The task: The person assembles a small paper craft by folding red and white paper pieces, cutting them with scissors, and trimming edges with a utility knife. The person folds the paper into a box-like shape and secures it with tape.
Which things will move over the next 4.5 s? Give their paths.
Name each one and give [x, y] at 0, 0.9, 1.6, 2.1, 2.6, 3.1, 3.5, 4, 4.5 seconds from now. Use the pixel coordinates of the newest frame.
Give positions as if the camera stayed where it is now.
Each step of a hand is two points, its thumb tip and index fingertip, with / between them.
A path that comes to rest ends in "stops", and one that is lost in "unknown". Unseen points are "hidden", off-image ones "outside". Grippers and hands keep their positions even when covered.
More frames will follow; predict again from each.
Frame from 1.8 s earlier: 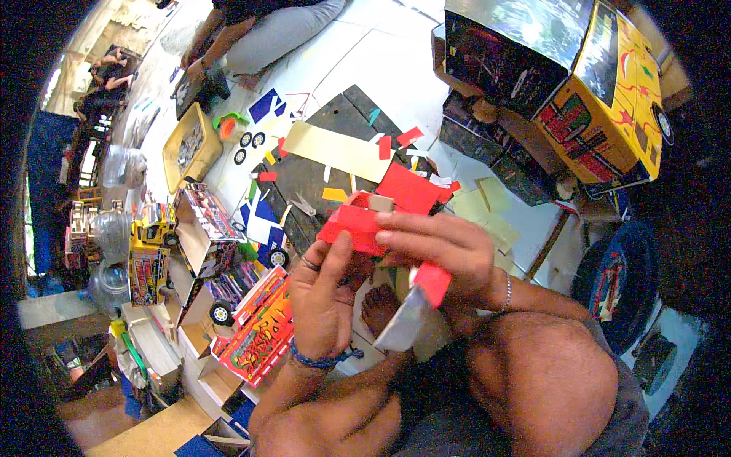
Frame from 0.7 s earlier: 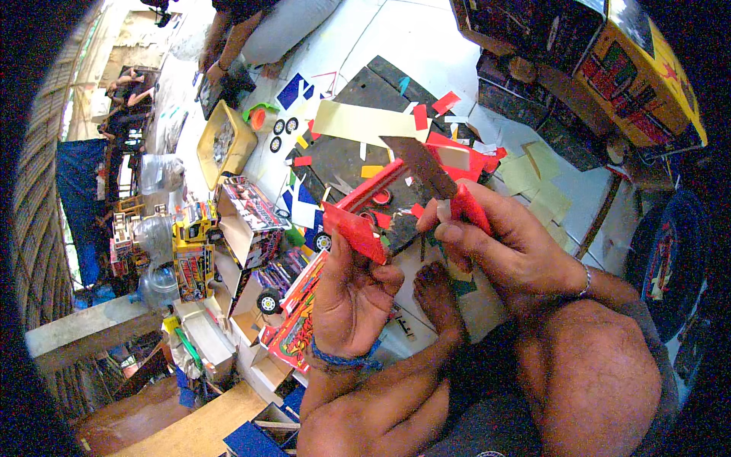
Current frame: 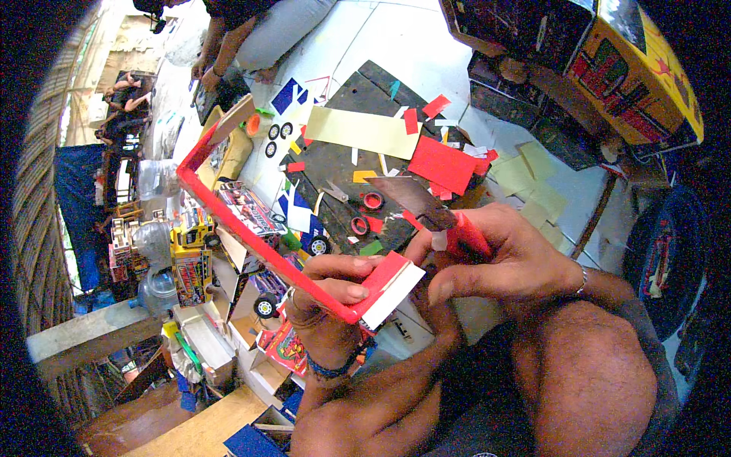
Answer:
red U-shaped craft frame: [257, 243] [449, 350] [403, 353] [371, 357] [361, 351] [360, 349] [369, 356] [379, 333] [411, 309]
red utility knife: [449, 225] [435, 204] [454, 199] [446, 203] [441, 200] [446, 198] [433, 198] [443, 238] [433, 246]
left hand: [358, 304]/[357, 292] [372, 288]/[384, 272] [385, 275]/[373, 243] [388, 275]/[371, 235] [386, 273]/[366, 229] [385, 274]/[366, 227] [392, 277]/[372, 231] [351, 251]/[335, 230] [354, 256]/[330, 237]
right hand: [429, 298]/[415, 269] [416, 255]/[417, 248] [427, 257]/[423, 247] [420, 256]/[424, 251] [416, 254]/[419, 248] [417, 244]/[416, 239] [412, 254]/[407, 247] [440, 246]/[434, 227] [436, 254]/[430, 243]

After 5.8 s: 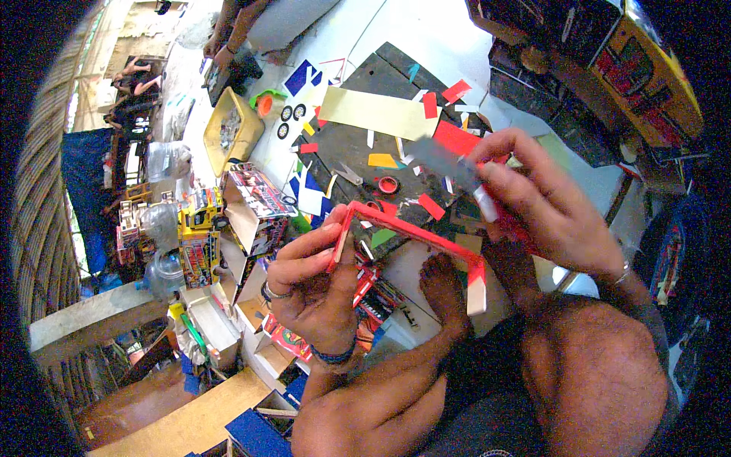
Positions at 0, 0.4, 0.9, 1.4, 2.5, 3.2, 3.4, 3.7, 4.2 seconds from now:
red U-shaped craft frame: [413, 232] [369, 206] [352, 200] [363, 200] stops
red utility knife: [480, 189] [424, 271] [389, 257] [387, 262] [379, 266] stops
left hand: [353, 249]/[323, 256] [317, 244]/[293, 259] [312, 248]/[285, 261] [316, 243]/[289, 256] [305, 238]/[281, 247] stops
right hand: [493, 167]/[472, 171] [429, 252]/[414, 266] [395, 243]/[385, 252] [390, 250]/[379, 258] [381, 258]/[374, 258] [381, 256]/[372, 248] [382, 257]/[373, 249] [383, 260]/[374, 253] [383, 264]/[377, 256]

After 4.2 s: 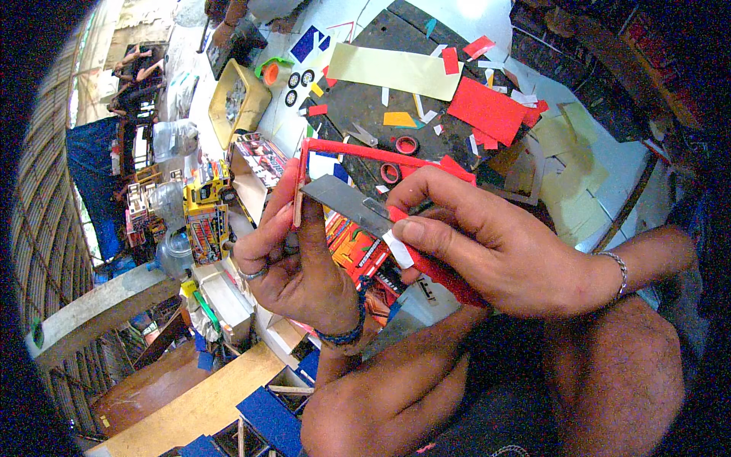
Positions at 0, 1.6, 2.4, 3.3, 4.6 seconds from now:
red U-shaped craft frame: [377, 154] [386, 159] stops
red utility knife: [396, 233] [400, 239] [399, 238] [399, 242] [401, 250]
left hand: [311, 207]/[282, 218] [313, 206]/[289, 216] [313, 203]/[288, 210] [314, 204]/[291, 210] [313, 201]/[292, 201]
right hand: [404, 233]/[395, 223] [405, 233]/[395, 231] [406, 231]/[397, 232] [403, 235]/[394, 235] [406, 241]/[394, 242]

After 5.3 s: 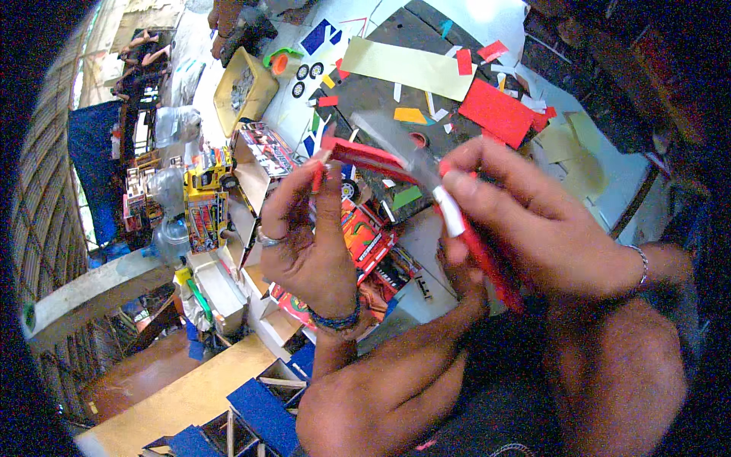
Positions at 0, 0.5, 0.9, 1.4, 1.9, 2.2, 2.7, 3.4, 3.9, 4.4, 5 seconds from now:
red U-shaped craft frame: [371, 161] [468, 281] [478, 278] [492, 271] [502, 272] [501, 273] [480, 249] [489, 245] [504, 255] [510, 266] [488, 258]
red utility knife: [448, 203] [480, 133] [462, 169] [459, 183] [479, 195] [485, 196] [531, 193] [506, 207] [502, 222] [500, 217] [549, 116]
left hand: [332, 180]/[306, 167] [404, 190]/[393, 167] [412, 194]/[402, 172] [426, 200]/[409, 168] [428, 188]/[418, 171] [432, 190]/[419, 173] [408, 182]/[392, 169] [425, 195]/[412, 172] [431, 203]/[425, 173] [432, 204]/[428, 180] [423, 195]/[404, 173]
right hand: [449, 177]/[436, 179] [464, 162]/[457, 144] [458, 192]/[431, 155] [452, 189]/[441, 153] [445, 208]/[442, 159] [446, 210]/[444, 156] [469, 202]/[465, 167] [469, 197]/[457, 166] [469, 203]/[453, 173] [471, 201]/[449, 167] [508, 116]/[491, 89]

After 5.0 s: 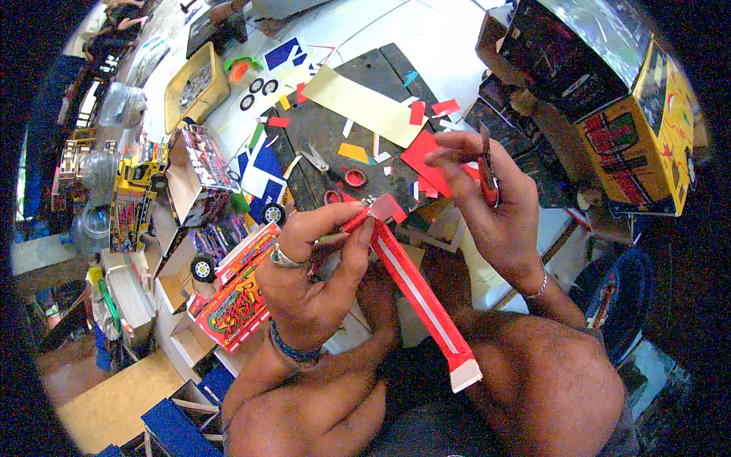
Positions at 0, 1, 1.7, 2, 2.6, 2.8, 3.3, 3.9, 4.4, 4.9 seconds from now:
red U-shaped craft frame: [419, 290] [425, 286] [426, 293] [425, 293] [429, 283] [435, 301] [427, 298] [404, 290] [397, 300] [394, 310]
red utility knife: [488, 174] [457, 211] [435, 232] [444, 221] [449, 218] [432, 245] [406, 247] [441, 196] [427, 206] [428, 211]
left hand: [364, 229]/[351, 206] [368, 240]/[363, 215] [370, 247]/[368, 223] [369, 242]/[362, 217] [364, 235]/[344, 211] [353, 237]/[334, 213] [343, 225]/[336, 192] [350, 216]/[338, 180] [372, 223]/[352, 183] [365, 212]/[365, 196]
right hand: [452, 169]/[442, 143] [401, 227]/[397, 202] [397, 245]/[399, 208] [398, 231]/[400, 201] [396, 228]/[397, 205] [392, 245]/[388, 218] [387, 246]/[378, 219] [397, 210]/[391, 205] [386, 230]/[400, 211] [386, 236]/[397, 219]

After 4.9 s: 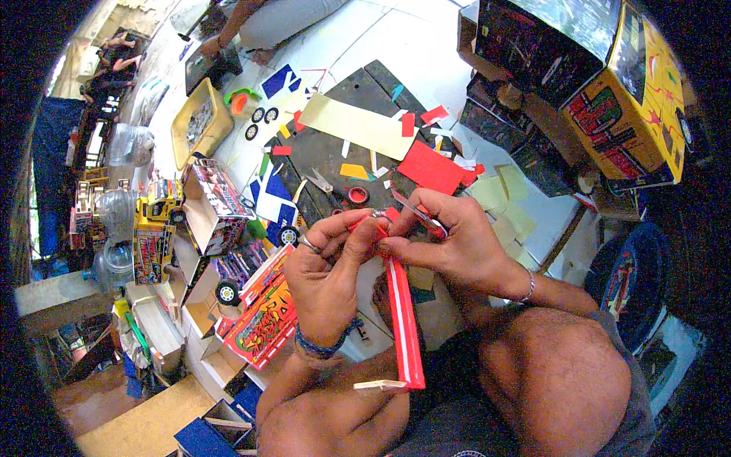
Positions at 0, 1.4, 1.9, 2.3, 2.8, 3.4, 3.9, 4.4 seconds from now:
red U-shaped craft frame: [403, 314] [373, 260] [357, 261] [370, 274] [349, 213] [347, 198] [337, 191] [368, 177]
red utility knife: [425, 218] [438, 221] [434, 228] [465, 212] [473, 199] [478, 220] [456, 232] [450, 215]
red sticker sheet with yellow backing: [431, 168] [431, 168] [431, 168] [431, 168] [433, 173] [428, 210] [412, 205] [414, 198]
left hand: [366, 227]/[365, 212] [389, 248]/[393, 229] [411, 266]/[406, 248] [406, 268]/[400, 253] [372, 218]/[358, 197] [384, 195]/[374, 178] [384, 192]/[379, 176] [396, 187]/[386, 177]
right hand: [388, 247]/[398, 229] [407, 242]/[394, 217] [408, 249]/[396, 232] [431, 253]/[416, 206] [477, 209]/[455, 184] [444, 229]/[454, 208] [426, 235]/[428, 208] [422, 217]/[428, 192]

